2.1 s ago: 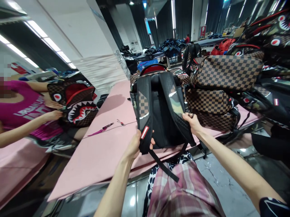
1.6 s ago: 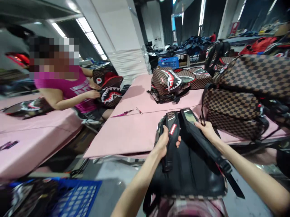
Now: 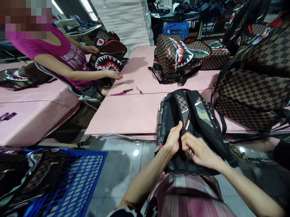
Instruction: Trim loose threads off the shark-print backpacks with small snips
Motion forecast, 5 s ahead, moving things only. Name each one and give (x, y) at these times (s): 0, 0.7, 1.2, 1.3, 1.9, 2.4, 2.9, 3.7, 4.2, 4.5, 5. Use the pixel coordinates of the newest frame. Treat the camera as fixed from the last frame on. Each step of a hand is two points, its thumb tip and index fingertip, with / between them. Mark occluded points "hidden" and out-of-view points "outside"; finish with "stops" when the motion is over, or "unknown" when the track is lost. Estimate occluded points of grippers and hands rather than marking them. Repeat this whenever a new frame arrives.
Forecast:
small dark thread snips: (185, 136) (184, 141) (176, 133) (184, 134) (193, 124) (191, 124) (192, 124) (194, 127) (201, 132) (198, 134) (196, 134)
right hand: (189, 148)/(185, 150) (186, 138)/(181, 139) (183, 130)/(178, 129) (183, 133)/(180, 136) (184, 125)/(190, 129) (180, 126)/(188, 131) (181, 126)/(189, 131) (185, 127)/(191, 132) (197, 134)/(200, 127) (199, 138)/(200, 132) (200, 139)/(199, 135)

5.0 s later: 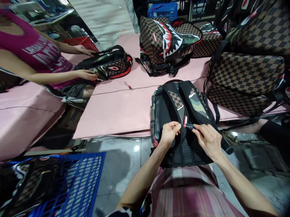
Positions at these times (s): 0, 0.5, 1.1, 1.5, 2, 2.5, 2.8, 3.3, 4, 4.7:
right hand: (194, 131)/(193, 127) (192, 131)/(191, 127) (192, 131)/(191, 127) (192, 131)/(192, 128) (192, 130)/(191, 127) (193, 129)/(191, 127) (191, 130)/(189, 127) (192, 130)/(190, 126) (190, 130)/(187, 127) (189, 130)/(187, 127)

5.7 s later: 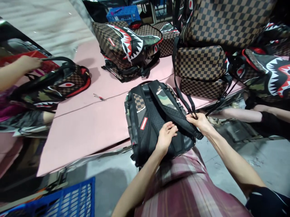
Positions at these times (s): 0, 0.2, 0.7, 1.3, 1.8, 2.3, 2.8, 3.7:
small dark thread snips: (195, 115) (195, 115) (188, 118) (184, 118) (187, 116) (190, 116) stops
left hand: (176, 127)/(175, 123) (180, 121)/(180, 122) (177, 121)/(176, 121) (176, 122)/(177, 123) (176, 121)/(176, 121) (177, 119)/(180, 119) (178, 118)/(177, 114) (180, 116)/(179, 114)
right hand: (185, 119)/(185, 120) (185, 120)/(184, 119) (179, 119)/(180, 119) (181, 118)/(178, 118) (182, 118)/(183, 120) (181, 122)/(185, 122) (185, 121)/(186, 113) (188, 119)/(188, 116)

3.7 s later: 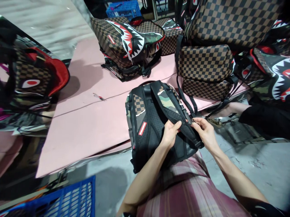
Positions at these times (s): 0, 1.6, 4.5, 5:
checkered and camo shark-print backpack: (159, 124) (159, 129) (158, 134) (157, 132)
small dark thread snips: (195, 121) (211, 130) (208, 151) (207, 146)
left hand: (183, 122)/(182, 118) (113, 156)/(114, 152) (127, 186)/(126, 176) unknown
right hand: (191, 124)/(191, 121) (202, 136)/(202, 128) (205, 149)/(202, 148) (199, 148)/(198, 145)

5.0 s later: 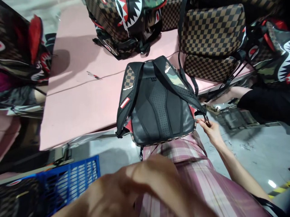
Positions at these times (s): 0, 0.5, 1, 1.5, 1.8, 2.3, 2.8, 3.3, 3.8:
checkered and camo shark-print backpack: (158, 101) (160, 106) (161, 105) (161, 106) (161, 106) (159, 104) (160, 84) (161, 81) (159, 86)
small dark thread snips: (207, 121) (207, 128) (195, 136) (187, 136) (185, 136) (200, 135) (191, 106) (166, 116) (200, 92)
right hand: (199, 122)/(198, 121) (200, 129)/(201, 120) (194, 140)/(193, 132) (192, 139)/(190, 136) (190, 139)/(188, 137) (194, 136)/(191, 136) (186, 109)/(185, 107) (169, 115)/(166, 117) (198, 100)/(196, 102)

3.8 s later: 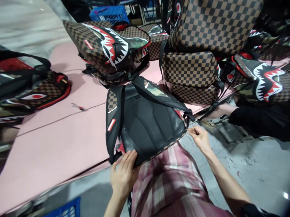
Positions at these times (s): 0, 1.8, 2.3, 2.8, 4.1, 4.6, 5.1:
small dark thread snips: (187, 124) hidden hidden hidden (136, 176) (137, 175) (155, 164)
left hand: (138, 161)/(139, 152) (159, 174)/(165, 173) (137, 180)/(139, 183) (123, 188)/(128, 195) (130, 189)/(136, 186) (131, 189)/(137, 185) (105, 192)/(109, 177)

